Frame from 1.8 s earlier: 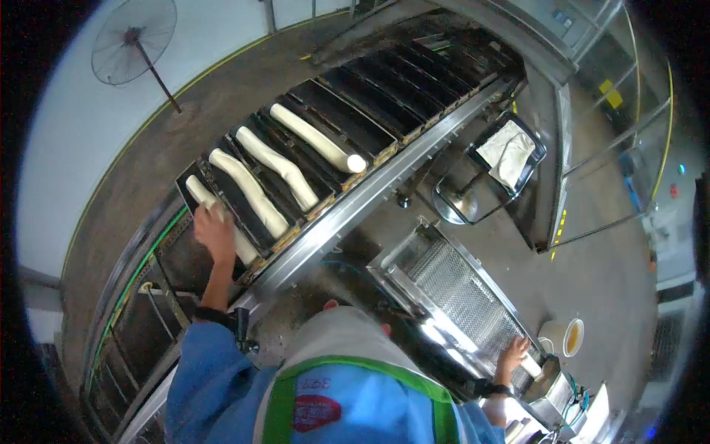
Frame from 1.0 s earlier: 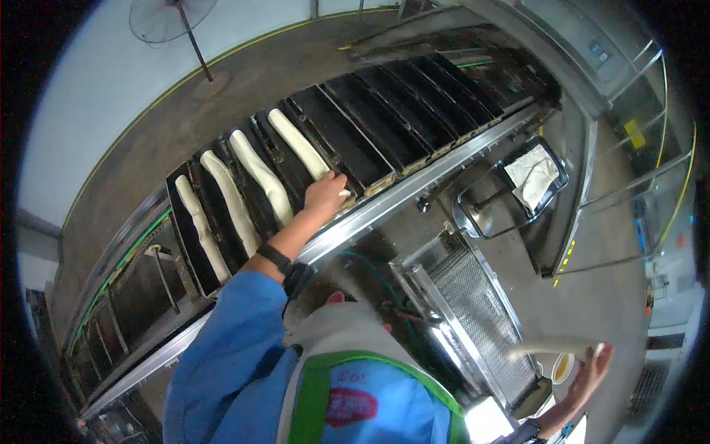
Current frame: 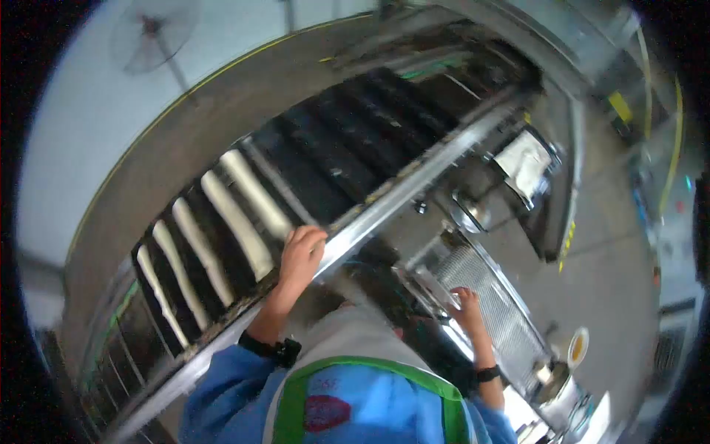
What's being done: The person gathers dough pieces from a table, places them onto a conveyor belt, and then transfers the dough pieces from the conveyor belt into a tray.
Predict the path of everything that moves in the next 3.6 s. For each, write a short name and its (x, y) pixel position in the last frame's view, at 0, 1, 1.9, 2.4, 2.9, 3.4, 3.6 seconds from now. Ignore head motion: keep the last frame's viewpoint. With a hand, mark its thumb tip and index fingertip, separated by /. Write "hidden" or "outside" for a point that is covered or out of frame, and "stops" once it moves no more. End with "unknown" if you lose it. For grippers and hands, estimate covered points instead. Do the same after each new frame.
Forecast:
long dough log: hidden (561, 372) outside outside outside outside outside
left hand: (322, 244)/(323, 237) (456, 291)/(455, 288) (493, 324)/(492, 321) (488, 319)/(487, 316) (498, 327)/(497, 325) (481, 312)/(479, 308) (487, 315)/(484, 311)
right hand: (447, 306)/(451, 291) (535, 350)/(543, 349) (501, 433)/(518, 436) (520, 438)/outside (511, 428)/(527, 430) outside outside

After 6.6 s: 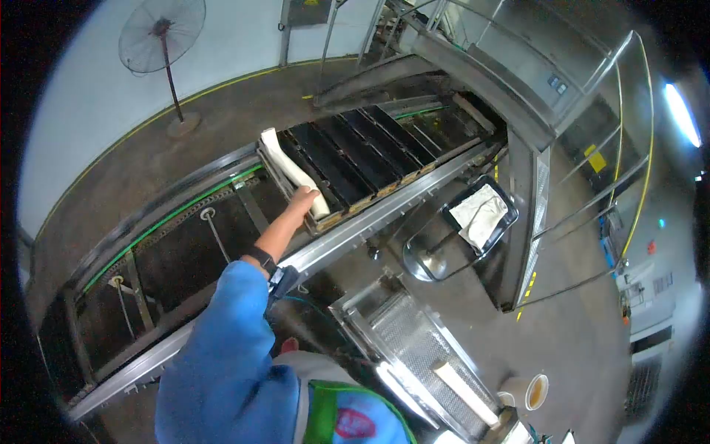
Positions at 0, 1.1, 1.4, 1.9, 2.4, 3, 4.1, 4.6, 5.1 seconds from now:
black five-slot baking tray: (346, 162) (270, 191) (266, 193) (267, 193) (260, 191) (274, 195) (274, 184) (282, 191) (282, 191)
long dough log: (293, 172) (195, 202) (194, 201) (194, 210) (185, 202) (206, 203) (208, 193) (233, 190) (233, 190)
long dough log: (466, 393) (441, 363) (434, 354) (418, 317) (315, 141) (276, 178) stops
long dough log: hidden hidden hidden hidden hidden (452, 381) (312, 169) (312, 169) (298, 181)
long dough log: hidden hidden hidden hidden hidden hidden hidden (499, 382) (510, 343)
left hand: (319, 188)/(313, 189) (238, 235)/(230, 217) (228, 236)/(222, 221) (233, 238)/(232, 224) (228, 238)/(227, 224) (230, 238)/(229, 225) (226, 236)/(226, 224) (242, 224)/(245, 208) (304, 212)/(317, 202)
right hand: outside/(476, 443) (307, 191)/(313, 180) (429, 353)/(440, 337) (419, 322)/(421, 317) (318, 154)/(333, 136) (426, 376)/(442, 356) (375, 223)/(390, 196) (481, 381)/(492, 364) (507, 340)/(513, 332)

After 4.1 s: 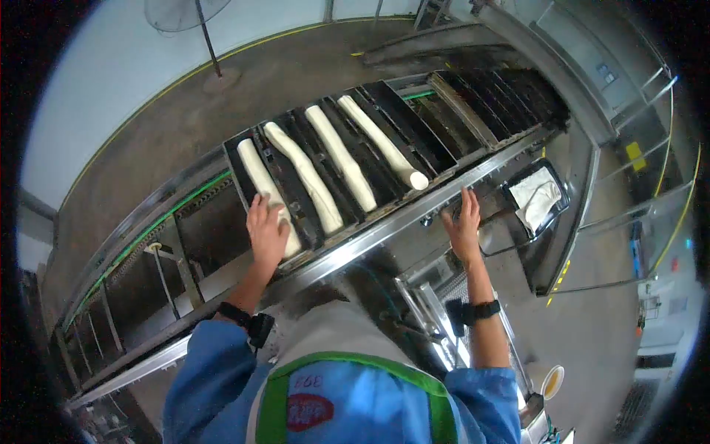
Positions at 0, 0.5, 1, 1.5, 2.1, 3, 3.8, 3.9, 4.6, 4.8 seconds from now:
black five-slot baking tray: (338, 164) (348, 173) (348, 173) (348, 173) (349, 173) (285, 274) hidden hidden hidden hidden
long dough log: (267, 194) (300, 190) (300, 190) (300, 190) (300, 190) hidden hidden hidden hidden hidden
long dough log: (380, 141) (380, 141) (362, 155) (366, 154) (345, 162) hidden hidden hidden hidden hidden
long dough log: hidden (526, 376) (545, 342) (554, 191) (374, 154) hidden hidden hidden hidden hidden
long dough log: hidden hidden hidden hidden hidden (504, 372) outside outside outside outside
left hand: (282, 221)/(282, 207) (301, 208)/(305, 191) (367, 189)/(381, 177) (367, 190)/(373, 184) (392, 192)/(395, 180) (421, 296)/(427, 287) (481, 387)/(488, 384) (476, 386)/(483, 384) (463, 380)/(470, 378) (463, 385)/(469, 383)
right hand: (447, 214)/(468, 188) (510, 372)/(523, 357) (543, 338)/(550, 331) (591, 206)/(587, 194) (470, 247)/(473, 228) (498, 353)/(504, 348) outside outside outside outside

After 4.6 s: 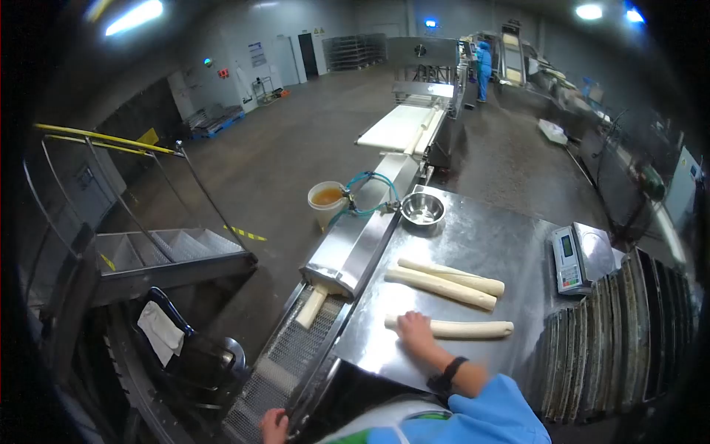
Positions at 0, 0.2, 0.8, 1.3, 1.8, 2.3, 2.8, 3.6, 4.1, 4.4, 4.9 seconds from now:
long dough log: (449, 329) (449, 333) (454, 322) (457, 320) (457, 313) (362, 420) outside hidden hidden hidden hidden
long dough log: (312, 307) (312, 307) (312, 307) (288, 339) (272, 373) outside hidden hidden hidden hidden hidden
long dough log: hidden hidden hidden hidden hidden (264, 401) (283, 367) (300, 338) (296, 332) (219, 421) hidden
left hand: (288, 421)/(284, 413) (294, 416)/(291, 408) (298, 392)/(288, 377) (301, 362)/(285, 343) (290, 379)/(281, 373) outside/(219, 434) unknown
right hand: (402, 330)/(404, 323) (402, 343)/(401, 332) (459, 339)/(466, 323) (468, 323)/(475, 324) (477, 352)/(481, 326) (404, 345)/(407, 325) outside (312, 353)/(291, 346) (297, 329)/(287, 321) (204, 430)/(199, 423) outside

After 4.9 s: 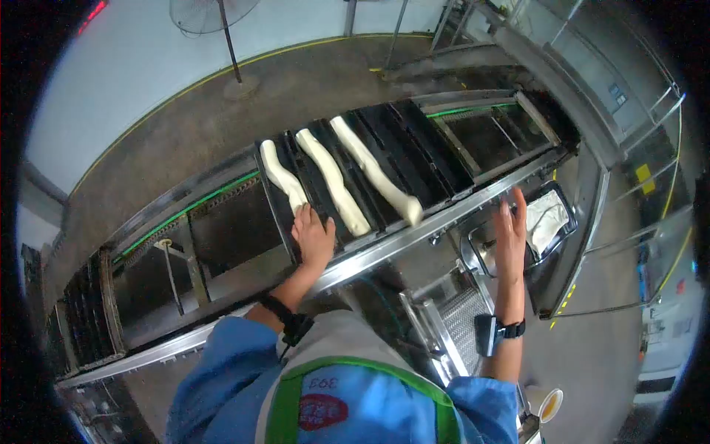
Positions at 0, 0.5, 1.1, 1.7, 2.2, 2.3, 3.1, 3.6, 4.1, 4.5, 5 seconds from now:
black five-slot baking tray: (361, 175) (370, 178) (387, 177) (387, 177) (357, 179) (323, 184) (325, 185) (308, 189) (311, 196) (296, 209) (288, 200)
long dough log: (291, 189) (311, 198) (356, 190) stops
long dough log: (374, 172) (374, 172) (366, 172) (358, 175) (288, 195) stops
long dough log: hidden (504, 415) (548, 386) (393, 166) (360, 166) (332, 168) (341, 164) (341, 167) (335, 190) stops
long dough log: hidden hidden hidden hidden (539, 403) (543, 401) (603, 310) (478, 164) (358, 163) (350, 180) (338, 183)
left hand: (329, 221)/(312, 210) (323, 221)/(309, 209) (369, 191)/(377, 184) (378, 201)/(369, 186) (364, 184)/(361, 166) (339, 177)/(336, 160) (348, 209)/(346, 188) (348, 213)/(345, 194) (388, 217)/(385, 200) (393, 202)/(377, 195) (399, 199)/(379, 191)
right hand: (504, 208)/(514, 189) (481, 408)/(496, 397) (556, 387)/(573, 378) (471, 242)/(487, 209) (512, 413)/(525, 402) (517, 412)/(533, 401) (597, 329)/(601, 326) (548, 235)/(539, 188) (504, 251)/(499, 245) (483, 250)/(478, 245) (494, 234)/(490, 231)

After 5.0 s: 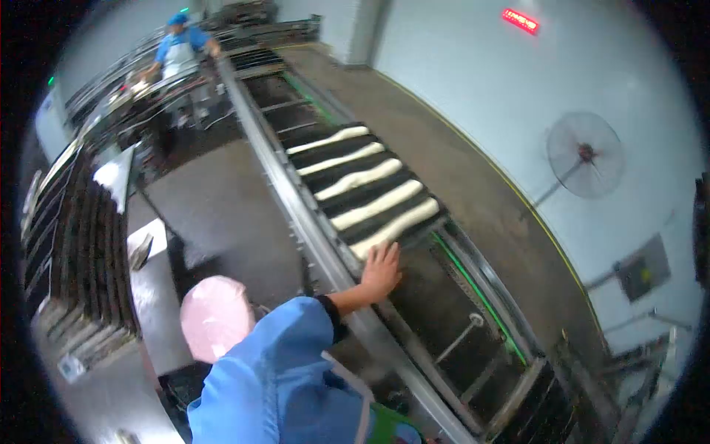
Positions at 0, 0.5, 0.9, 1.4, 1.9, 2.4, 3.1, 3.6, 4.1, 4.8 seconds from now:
black five-slot baking tray: (361, 186) (321, 115) (321, 115) (321, 115) (321, 115) hidden hidden hidden hidden hidden
black five-slot baking tray: (559, 398) (559, 398) (559, 398) (438, 291) (407, 235) (393, 235) hidden hidden hidden hidden
long dough log: hidden hidden (100, 386) (100, 386) (100, 386) (100, 386) (100, 386) (99, 380) (103, 385) (116, 386)
long dough log: (396, 229) (335, 135) hidden hidden hidden hidden hidden hidden hidden hidden
long dough log: hidden (211, 432) (211, 432) outside outside outside (104, 364) (112, 385) stops
long dough log: hidden hidden hidden hidden hidden hidden (126, 441) (126, 441) (126, 441) (147, 440)
left hand: (401, 275)/(397, 252) (407, 290)/(423, 279) (390, 302)/(412, 299) (368, 300)/(391, 295) (353, 297)/(374, 283) (358, 338)/(380, 337) (249, 429)/outside (248, 425)/(257, 442) (259, 414)/(271, 430) (222, 443)/outside
right hand: (419, 430)/(423, 425) (308, 401)/(317, 402) (240, 364)/(245, 373) outside (277, 442)/outside outside (113, 349)/(103, 349) (93, 370)/(86, 368) (97, 369)/(91, 362) (121, 362)/(111, 372)

